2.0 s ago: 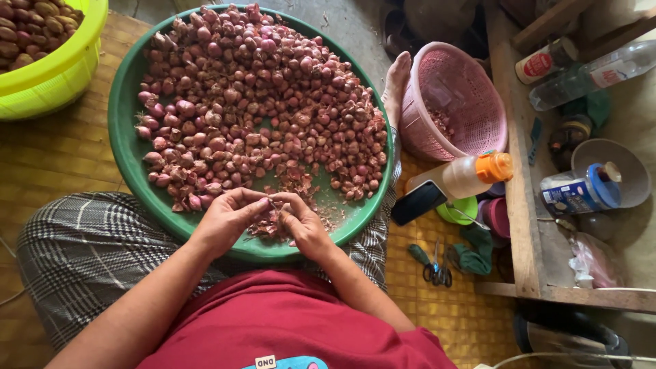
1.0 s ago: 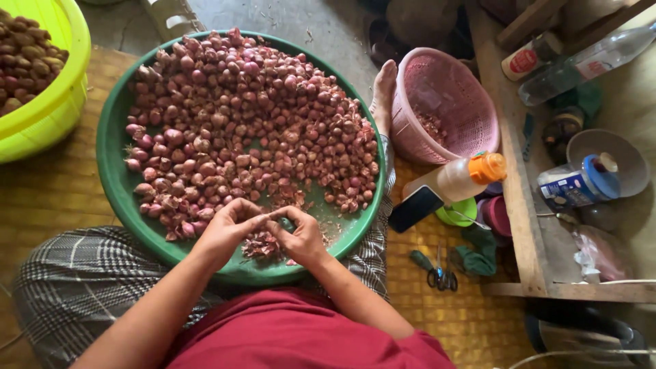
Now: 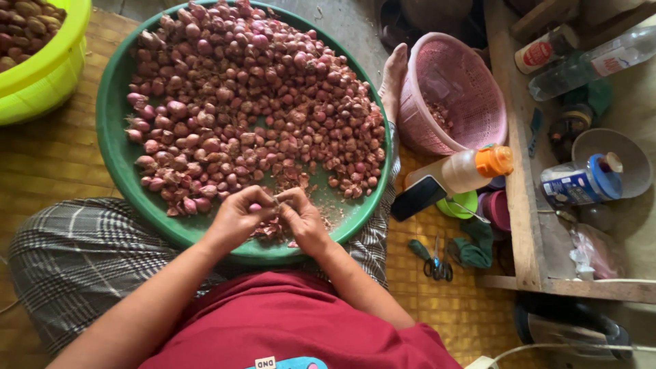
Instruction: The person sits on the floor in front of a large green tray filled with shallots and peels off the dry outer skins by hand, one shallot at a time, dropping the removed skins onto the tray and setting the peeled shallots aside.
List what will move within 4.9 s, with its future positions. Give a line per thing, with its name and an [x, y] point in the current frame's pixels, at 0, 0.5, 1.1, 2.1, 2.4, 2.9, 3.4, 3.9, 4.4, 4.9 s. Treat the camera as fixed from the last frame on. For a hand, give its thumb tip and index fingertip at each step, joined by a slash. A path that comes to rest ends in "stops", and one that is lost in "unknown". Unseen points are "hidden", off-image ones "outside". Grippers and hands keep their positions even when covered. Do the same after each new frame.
small knife: [282, 208] [295, 202] [284, 204] [280, 207] [280, 208] [285, 213] [285, 209] [286, 207] [284, 209] [280, 210]
small red shallot: hidden hidden [252, 185] [267, 198] [270, 202] [276, 211] [267, 199] stops
left hand: [275, 211]/[272, 208] [202, 129]/[187, 113] [250, 191]/[250, 181] [262, 200]/[263, 196] [262, 204]/[264, 201] [268, 214]/[271, 206] [263, 203]/[263, 195] stops
right hand: [283, 207]/[279, 200] [297, 195]/[289, 184] [285, 204]/[276, 187] [281, 207]/[272, 190] [279, 208]/[271, 199] [288, 202]/[279, 197] [286, 205]/[275, 192] [289, 206]/[278, 192] [284, 212]/[274, 195] [281, 211]/[271, 198]

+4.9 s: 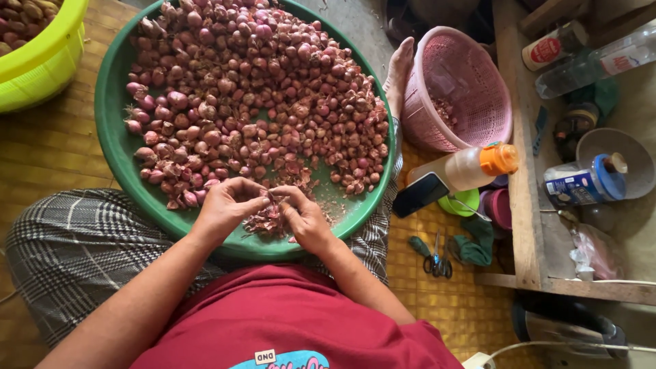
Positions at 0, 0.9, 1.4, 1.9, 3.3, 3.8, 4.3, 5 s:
small knife: [281, 204] [281, 205] [282, 205] hidden [288, 199] [286, 200] [304, 202] [287, 202]
left hand: [264, 199]/[264, 192] [264, 197]/[263, 189] [259, 193]/[259, 189] [248, 177]/[250, 176] [272, 193]/[274, 193] [276, 203]/[275, 199] [186, 88]/[169, 68] [267, 196]/[265, 194]
right hand: [281, 205]/[272, 192] [283, 206]/[274, 190] [285, 204]/[275, 191] [293, 198]/[284, 186] [293, 195]/[284, 184] [289, 202]/[285, 195] [307, 187]/[297, 177] [279, 206]/[279, 189]

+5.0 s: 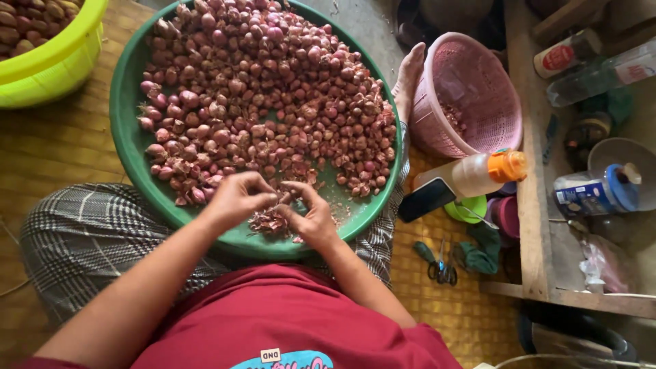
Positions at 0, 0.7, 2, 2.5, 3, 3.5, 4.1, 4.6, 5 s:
small knife: [293, 203] [310, 201] [287, 204] [287, 204] [290, 205] [291, 204] [290, 206] [289, 209] [294, 205]
left hand: [273, 196]/[271, 194] [236, 172]/[242, 170] [266, 188]/[271, 183] [273, 197]/[272, 189] [279, 206]/[280, 195] [270, 195]/[269, 191] [267, 191]/[260, 189] [267, 194]/[256, 193] [283, 212]/[268, 209]
right hand: [284, 206]/[286, 190] [297, 203]/[300, 193] [290, 202]/[283, 186] [289, 206]/[283, 189] [295, 200]/[288, 191] [296, 204]/[286, 192] [294, 208]/[281, 193] [293, 208]/[281, 195] [293, 204]/[287, 197]

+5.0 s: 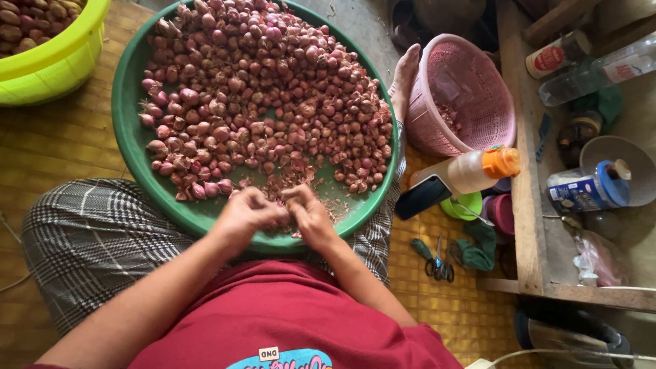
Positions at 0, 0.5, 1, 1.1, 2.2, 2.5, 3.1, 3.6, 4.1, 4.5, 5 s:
small knife: [292, 204] [298, 199] [282, 196] [278, 196] [291, 189] [293, 202] [301, 194] [287, 194] stops
small red shallot: hidden hidden [251, 180] [259, 183] [281, 197] [277, 198] hidden hidden hidden hidden hidden
small red shallot: hidden hidden hidden hidden hidden hidden [246, 176] [267, 181] stops
left hand: [281, 210]/[267, 207] [221, 181]/[225, 175] [249, 177]/[253, 168] [258, 180]/[262, 173] [277, 199]/[274, 196] [274, 198]/[277, 201] [246, 174]/[253, 182] [258, 180]/[267, 171] [263, 180]/[269, 173] [266, 187]/[270, 176] [266, 186]/[268, 180]
right hand: [292, 203]/[285, 195] [298, 194]/[289, 182] [284, 203]/[278, 184] [281, 203]/[276, 181] [287, 196]/[287, 176] [280, 202]/[283, 199] [285, 195]/[286, 181] [292, 198]/[282, 178] stops

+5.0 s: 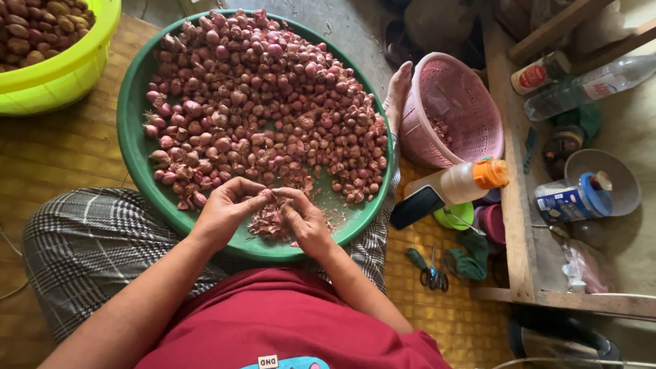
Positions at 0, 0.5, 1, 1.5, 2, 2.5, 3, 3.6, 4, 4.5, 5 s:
small knife: [284, 204] [284, 204] [303, 199] [295, 203] [289, 209] [283, 208] [290, 213] [302, 201] [288, 210] [284, 210] [283, 212]
small red shallot: [268, 194] [267, 194] [206, 139] hidden hidden hidden hidden hidden hidden hidden hidden
left hand: [264, 196]/[265, 190] [263, 197]/[267, 189] [200, 143]/[210, 136] [245, 204]/[248, 201] [269, 211]/[268, 206] [270, 205]/[269, 201] [272, 209]/[273, 207] [220, 178]/[229, 175] [262, 202]/[261, 199] [267, 205]/[266, 203] [268, 211]/[264, 202]
right hand: [286, 208]/[277, 191] [285, 206]/[278, 188] [301, 197]/[296, 184] [291, 205]/[287, 191] [276, 207]/[275, 204] [280, 211]/[277, 202] [277, 213]/[278, 205] [286, 206]/[288, 191] [274, 214]/[276, 198] [285, 212]/[277, 192] [280, 213]/[275, 202]

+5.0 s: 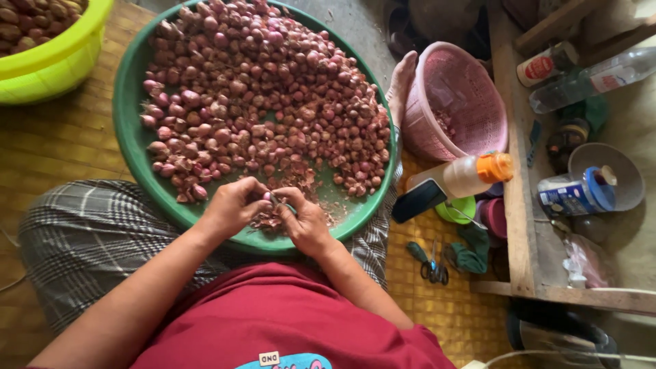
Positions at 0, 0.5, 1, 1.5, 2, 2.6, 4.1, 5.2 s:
small knife: [284, 205] [285, 199] [274, 184] [262, 168] [275, 162] [277, 173] [296, 177] [289, 187]
plump pink shallot: hidden hidden hidden hidden [261, 150] [263, 165] [274, 186] [267, 174]
left hand: [268, 204]/[264, 195] [263, 190]/[259, 182] [196, 96]/[200, 89] [213, 119]/[210, 102] [249, 148]/[256, 144] [257, 164]/[261, 161] [269, 192]/[273, 178] [264, 185]/[264, 169]
right hand: [280, 206]/[275, 194] [287, 197]/[281, 193] [292, 196]/[283, 181] [267, 166]/[258, 154] [278, 167]/[272, 145] [274, 173]/[271, 158] [287, 172]/[282, 169] [289, 186]/[279, 168]

